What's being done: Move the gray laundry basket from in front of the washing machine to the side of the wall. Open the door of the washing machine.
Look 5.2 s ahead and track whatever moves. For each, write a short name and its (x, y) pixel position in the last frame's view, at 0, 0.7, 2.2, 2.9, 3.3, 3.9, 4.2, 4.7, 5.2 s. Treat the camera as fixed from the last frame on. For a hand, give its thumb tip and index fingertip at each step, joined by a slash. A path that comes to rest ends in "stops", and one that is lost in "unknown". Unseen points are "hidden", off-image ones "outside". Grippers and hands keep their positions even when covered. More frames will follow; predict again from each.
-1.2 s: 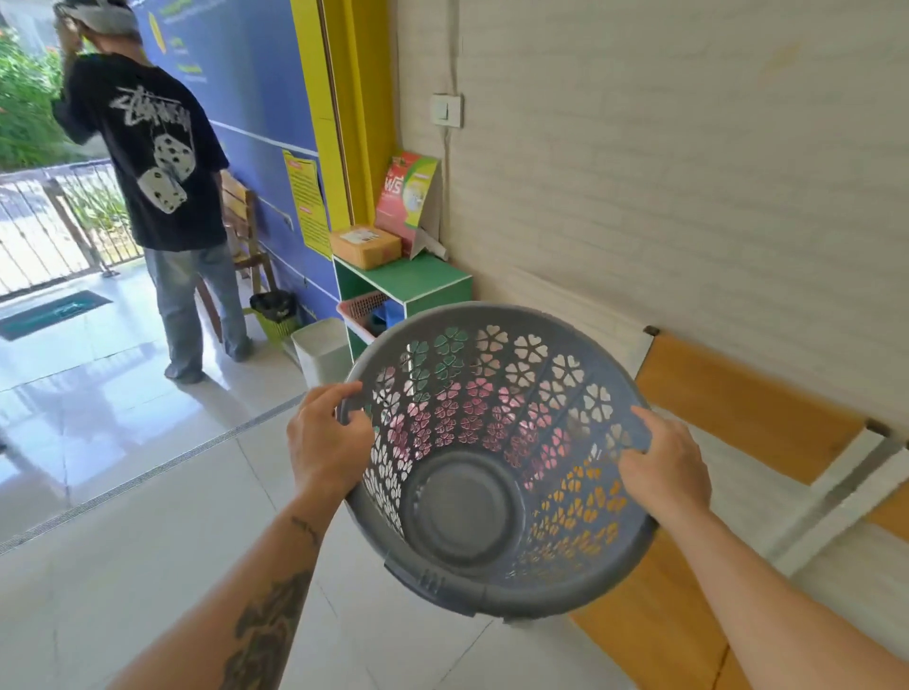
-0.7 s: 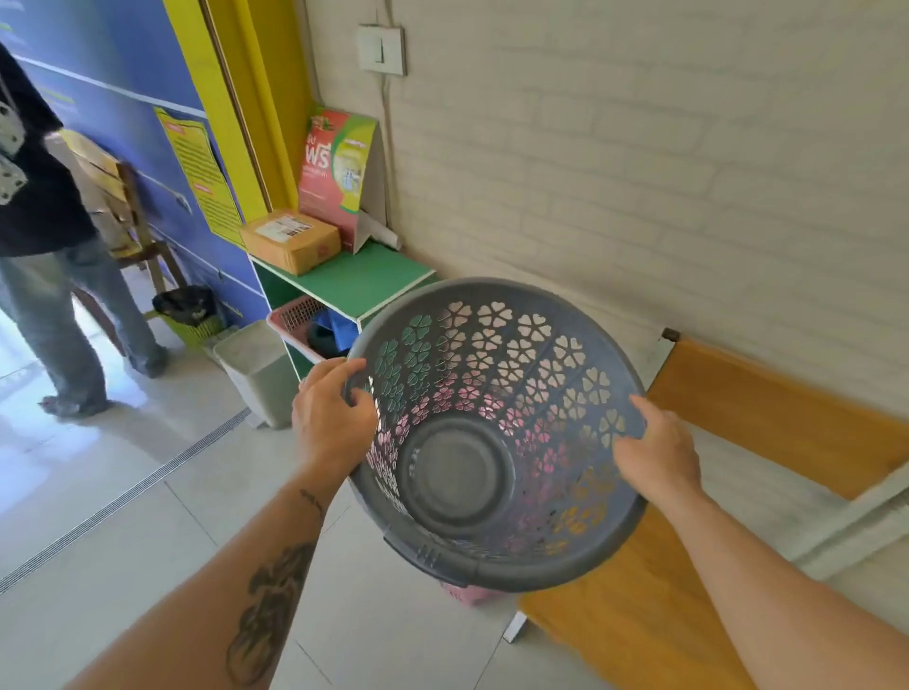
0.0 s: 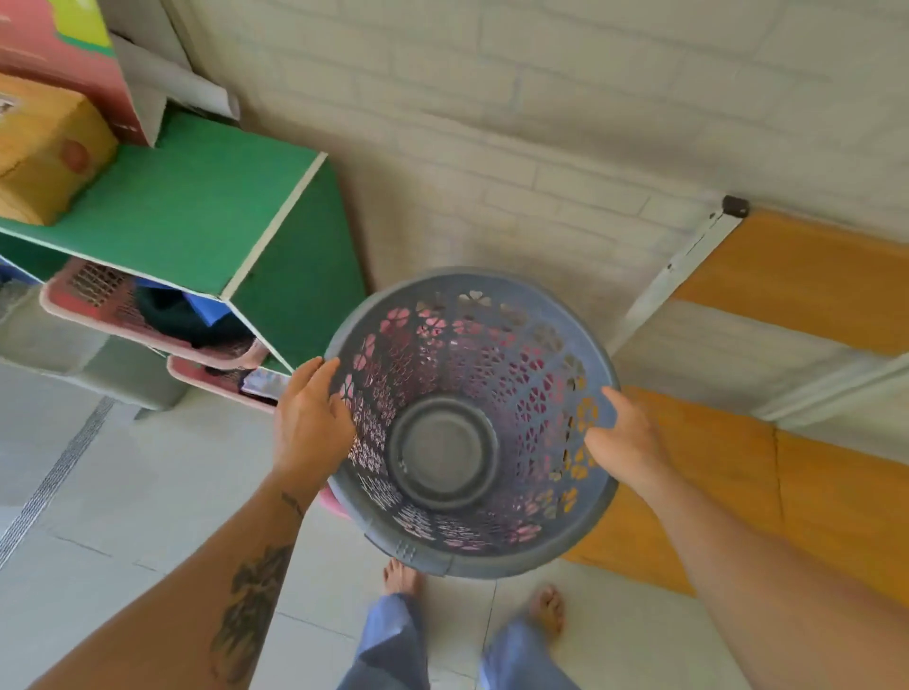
gray laundry basket: (469, 424) (442, 416) hidden hidden hidden hidden hidden hidden hidden
left hand: (331, 401)/(335, 362) (372, 403)/(379, 385) unknown
right hand: (595, 434)/(603, 385) (551, 443)/(552, 418) unknown

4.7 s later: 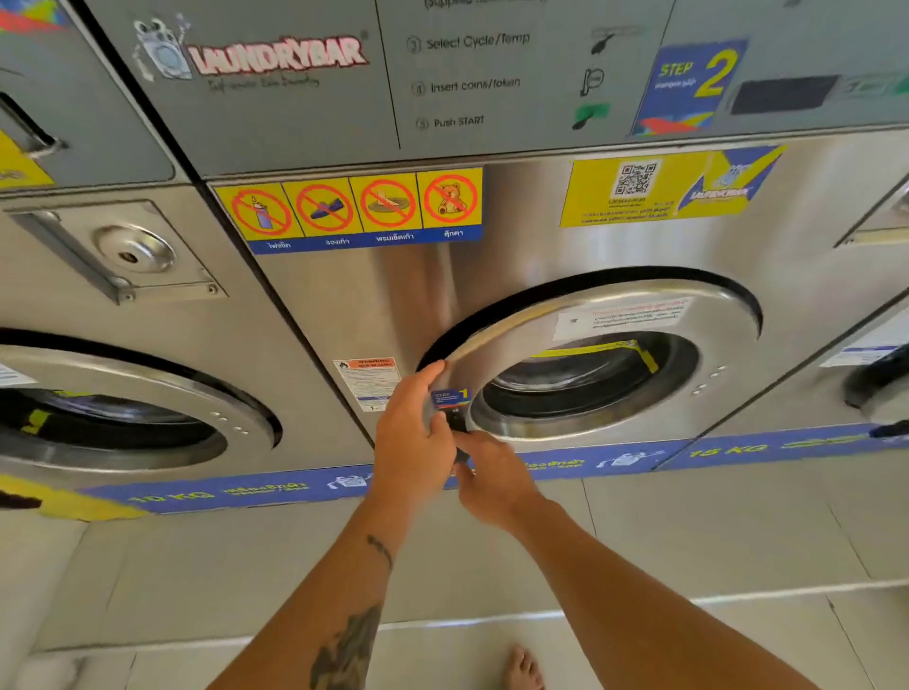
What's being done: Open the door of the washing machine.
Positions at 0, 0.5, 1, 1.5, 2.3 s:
round washing machine door: (589, 366) (599, 415) (635, 482) (743, 531) (872, 566)
left hand: (432, 412)/(441, 359) (454, 549)/(476, 483) (575, 659)/(605, 633) outside outside
right hand: (459, 468)/(437, 439) (557, 563)/(540, 516) (642, 557)/(737, 485) outside outside

